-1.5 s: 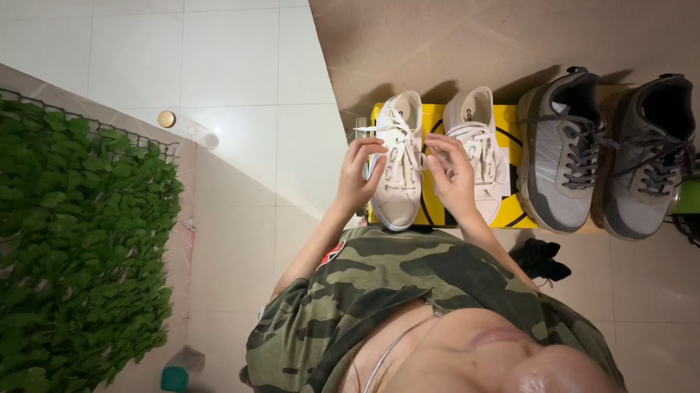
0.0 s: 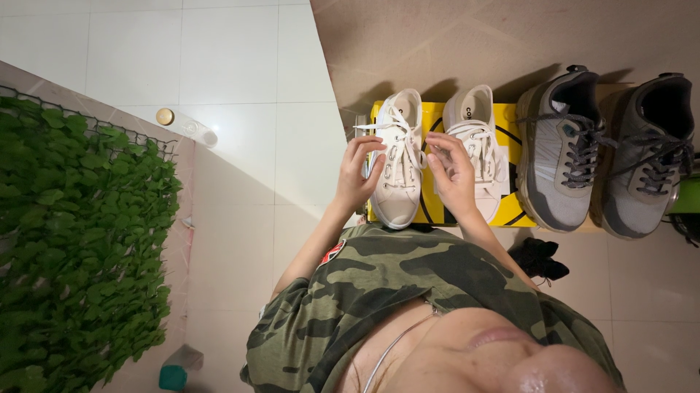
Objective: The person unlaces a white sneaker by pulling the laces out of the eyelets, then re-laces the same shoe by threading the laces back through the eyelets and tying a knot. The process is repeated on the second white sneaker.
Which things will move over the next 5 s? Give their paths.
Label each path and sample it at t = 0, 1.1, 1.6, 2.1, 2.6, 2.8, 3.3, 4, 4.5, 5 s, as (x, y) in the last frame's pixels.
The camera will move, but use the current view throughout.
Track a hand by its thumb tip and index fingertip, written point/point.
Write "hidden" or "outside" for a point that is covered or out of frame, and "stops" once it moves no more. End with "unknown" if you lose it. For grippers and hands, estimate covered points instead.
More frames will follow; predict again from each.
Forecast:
white shoelace: (402, 144) (410, 132) (386, 115) (398, 134) (416, 132) (423, 131) (411, 140) (408, 138) (408, 134) (410, 141)
left hand: (382, 157)/(381, 149) (382, 105)/(379, 105) (274, 78)/(279, 75) (357, 126)/(352, 117) (399, 146)/(396, 136) (401, 146)/(397, 132) (406, 141)/(400, 128) (403, 136)/(399, 132) (356, 101)/(358, 97) (336, 101)/(332, 87)
right hand: (429, 157)/(429, 142) (418, 138)/(417, 119) (423, 134)/(421, 121) (409, 156)/(422, 149) (481, 118)/(480, 120) (555, 96)/(558, 100) (427, 141)/(424, 126) (417, 143)/(419, 138) (452, 137)/(450, 134) (528, 106)/(548, 87)

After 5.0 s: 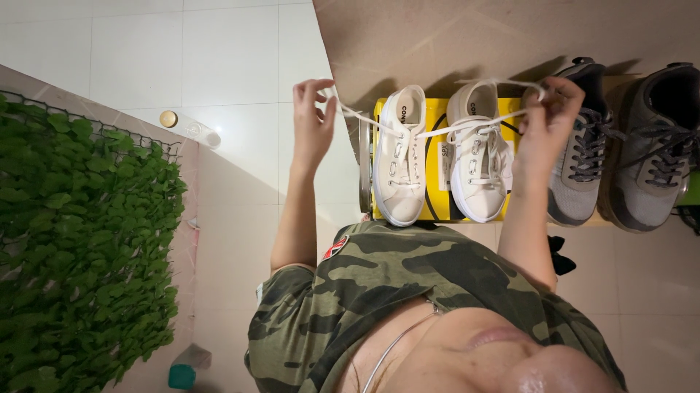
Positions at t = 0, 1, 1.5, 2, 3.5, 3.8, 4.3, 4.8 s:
white shoelace: (409, 136) (408, 142) (409, 147) (408, 148) (429, 135) (431, 135) (424, 138) (408, 149)
left hand: (334, 97)/(331, 82) (400, 144)/(396, 117) (386, 141)/(391, 128) (382, 127)/(392, 124) (380, 128)/(388, 126) (380, 129)/(387, 128) (379, 130)/(387, 128) (405, 138)/(394, 130)
right hand: (529, 100)/(550, 80) (414, 144)/(424, 124) (430, 141)/(424, 123) (415, 133)/(416, 108) (497, 99)/(498, 107) (540, 82)/(539, 80) (463, 113)/(469, 102) (424, 140)/(431, 141)

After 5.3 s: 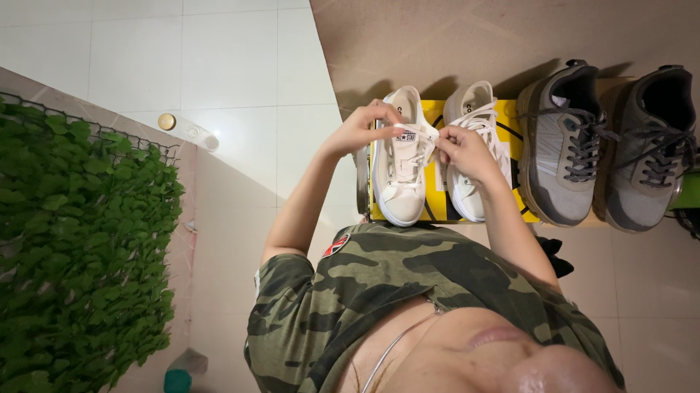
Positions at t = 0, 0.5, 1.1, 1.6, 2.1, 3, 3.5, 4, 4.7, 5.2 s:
white shoelace: (410, 138) (407, 131) (410, 147) (399, 142) (401, 153) (409, 158) (411, 154) (416, 151) (424, 149) (423, 147)
left hand: (400, 135)/(396, 135) (374, 103)/(376, 112) (415, 142)/(408, 125) (392, 98)/(385, 101) (380, 111)/(377, 104) (412, 127)/(408, 126) (408, 123)/(403, 129) stops
right hand: (436, 142)/(437, 148) (435, 142)/(437, 149) (434, 141)/(436, 148) (435, 140)/(438, 148) (436, 141)/(437, 148) (421, 147)/(422, 148) (420, 149)/(421, 147) (434, 147)/(436, 136) (463, 128)/(459, 130) (452, 129)/(451, 127)

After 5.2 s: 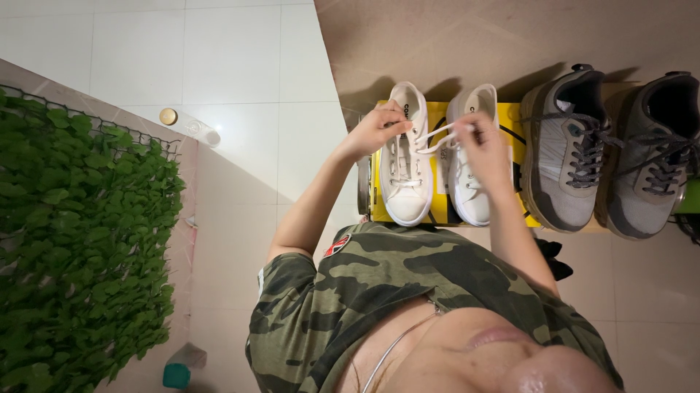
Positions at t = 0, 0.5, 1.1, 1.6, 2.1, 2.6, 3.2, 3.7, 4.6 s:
white canvas sneaker: (406, 156) (407, 157) (408, 158) (408, 158) (409, 158) (411, 156) (415, 157) (414, 156) (420, 156)
white shoelace: (427, 146) (421, 150) (441, 150) (436, 154) (415, 162) (410, 154) (416, 155) (415, 154) (411, 149)
left hand: (410, 128)/(406, 131) (410, 130)/(408, 132) (412, 130)/(409, 133) (419, 133)/(415, 133) (408, 135)/(407, 131) (394, 115)/(390, 115) (416, 148)/(407, 144) (405, 148)/(404, 137) (389, 141)/(388, 148)
right hand: (456, 129)/(455, 127) (436, 145)/(433, 128) (514, 120)/(518, 116) (464, 132)/(468, 110) (438, 139)/(434, 129) (415, 137)/(421, 135) (428, 133)/(429, 134) (428, 133)/(432, 135) (442, 128)/(442, 129)

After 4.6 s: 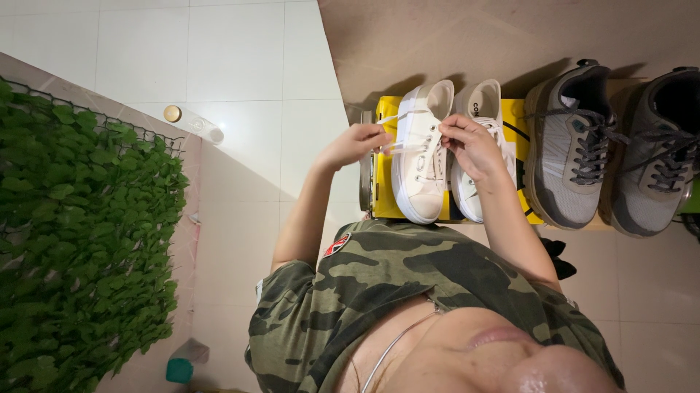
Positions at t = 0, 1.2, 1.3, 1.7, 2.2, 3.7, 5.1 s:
white shoelace: (412, 147) (422, 152) (416, 150) (412, 150) (423, 155) (418, 165) (416, 167)
left hand: (389, 140)/(389, 146) (415, 145)/(409, 140) (406, 141)/(400, 137) (394, 126)/(387, 110) (408, 133)/(403, 130) (398, 144)/(388, 143) (396, 143)/(385, 147)
right hand: (443, 126)/(443, 127) (439, 130)/(440, 130) (440, 130)/(441, 130) (440, 129)/(442, 130) (441, 128)/(442, 129) (434, 151)/(434, 146) (427, 163)/(429, 157)

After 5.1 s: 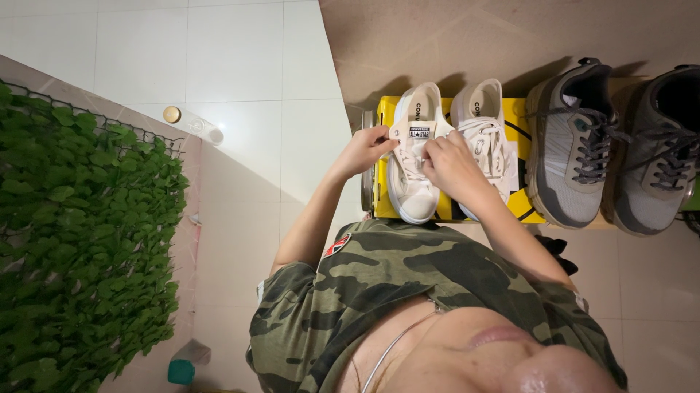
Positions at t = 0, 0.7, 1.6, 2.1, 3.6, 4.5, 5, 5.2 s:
white shoelace: (416, 167) (418, 167) (420, 165) (422, 166) (430, 162) (444, 157) stops
right hand: (427, 164)/(429, 158) (426, 169)/(429, 161) (433, 163)/(435, 161) (431, 166)/(436, 161) (458, 169)/(455, 168) (537, 133)/(528, 138) (569, 125)/(561, 143) (548, 136)/(540, 148)

